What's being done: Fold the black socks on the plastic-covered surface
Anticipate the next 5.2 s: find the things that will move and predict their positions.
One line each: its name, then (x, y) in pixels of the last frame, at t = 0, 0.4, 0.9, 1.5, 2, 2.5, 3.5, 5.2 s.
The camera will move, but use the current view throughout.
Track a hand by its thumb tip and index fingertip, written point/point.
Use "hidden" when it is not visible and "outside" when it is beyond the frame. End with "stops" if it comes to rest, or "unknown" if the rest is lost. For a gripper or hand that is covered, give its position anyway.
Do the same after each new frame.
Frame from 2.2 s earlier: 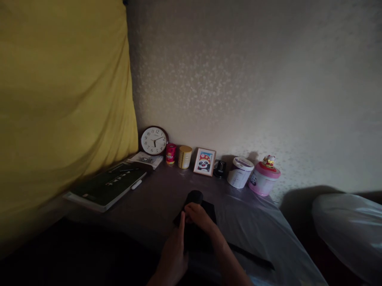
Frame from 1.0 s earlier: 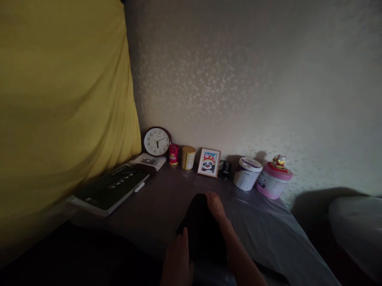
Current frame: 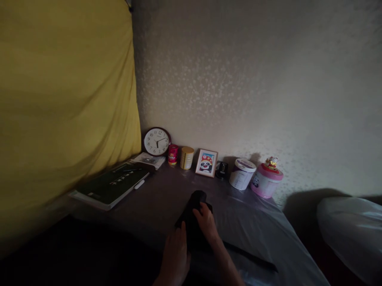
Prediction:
black folding umbrella: (194, 221) (194, 221) (195, 218) (194, 212) (195, 215) (195, 223) (196, 222) (198, 211)
left hand: (181, 252)/(184, 223) (181, 251)/(184, 226) (187, 237)/(194, 227) unknown
right hand: (196, 210)/(197, 203) (186, 212)/(185, 208) (187, 213)/(181, 213) (188, 212)/(182, 212) (197, 195)/(192, 194) (219, 210)/(215, 212) (209, 214)/(206, 211) (194, 209)/(201, 205)

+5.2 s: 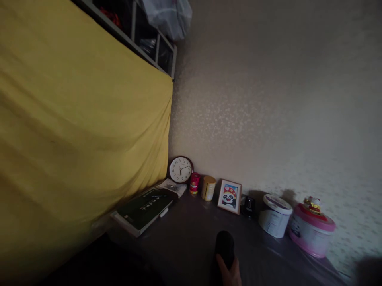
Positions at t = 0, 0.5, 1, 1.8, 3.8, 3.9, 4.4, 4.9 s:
black folding umbrella: (223, 258) (224, 277) outside outside (228, 267) (229, 267) (223, 270) (222, 268)
right hand: (219, 254)/(227, 251) (231, 261)/(228, 256) (243, 274)/(241, 265) (255, 273)/(246, 264) (232, 250)/(230, 250) (231, 250)/(231, 249) (224, 255)/(221, 251) (231, 263)/(230, 264)

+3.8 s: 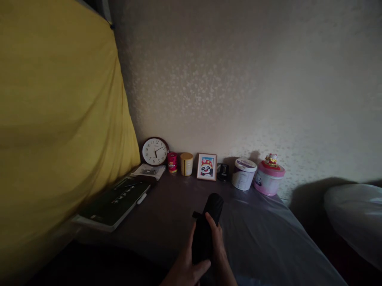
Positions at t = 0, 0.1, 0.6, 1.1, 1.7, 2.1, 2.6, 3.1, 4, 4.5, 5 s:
black folding umbrella: (205, 229) (206, 228) (202, 231) (200, 230) (201, 228) (199, 230) (199, 231) (199, 231) (197, 231) (196, 230) (194, 228)
left hand: (204, 264)/(196, 225) (202, 262)/(197, 224) (190, 262)/(193, 226) (196, 253)/(194, 223) (195, 256)/(200, 229) (194, 257)/(193, 230) (189, 269)/(194, 233) (183, 266)/(193, 234) (185, 257)/(185, 233) (170, 260)/(185, 230) (170, 251)/(178, 220)
right hand: (208, 215)/(207, 214) (207, 215)/(208, 212) (201, 220)/(200, 216) (207, 225)/(207, 225) (199, 222)/(198, 222) (195, 215)/(196, 219) (197, 219)/(191, 215) (203, 219)/(198, 219) (232, 233)/(229, 229) stops

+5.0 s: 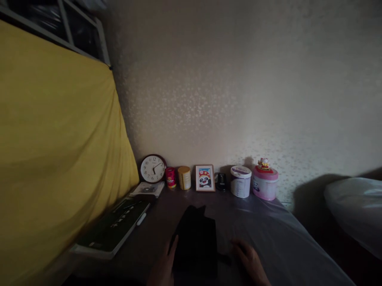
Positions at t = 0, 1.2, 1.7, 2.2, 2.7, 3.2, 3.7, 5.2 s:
black folding umbrella: (195, 242) hidden (199, 237) (208, 245) (211, 248) (212, 248) (209, 249) (208, 240)

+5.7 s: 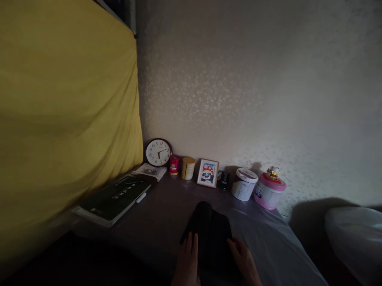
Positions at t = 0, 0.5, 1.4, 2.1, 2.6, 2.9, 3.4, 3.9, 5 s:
black folding umbrella: (206, 237) (203, 230) (202, 231) (201, 233) (201, 230) (203, 229) (205, 236) (205, 235) (200, 233)
left hand: (191, 278)/(196, 236) (192, 257)/(197, 239) (203, 258)/(204, 241) (194, 245)/(200, 241) (192, 249)/(197, 234) (192, 251)/(197, 234) (192, 271)/(196, 233) (191, 266)/(192, 231) (194, 266)/(193, 245)
right hand: (229, 240)/(228, 239) (197, 218)/(199, 210) (187, 224)/(184, 225) (199, 208)/(194, 208) (197, 213)/(192, 215) (217, 210)/(212, 208) (229, 229)/(226, 233) (230, 227)/(227, 232) (197, 207)/(199, 205)

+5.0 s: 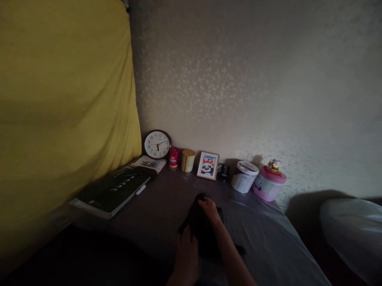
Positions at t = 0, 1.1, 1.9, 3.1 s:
left hand: (195, 256)/(194, 236) (196, 248)/(200, 231) (193, 253)/(201, 226) (190, 257)/(197, 222)
right hand: (198, 200)/(200, 198) (196, 218)/(190, 217) (206, 202)/(202, 200) (227, 221)/(224, 223)

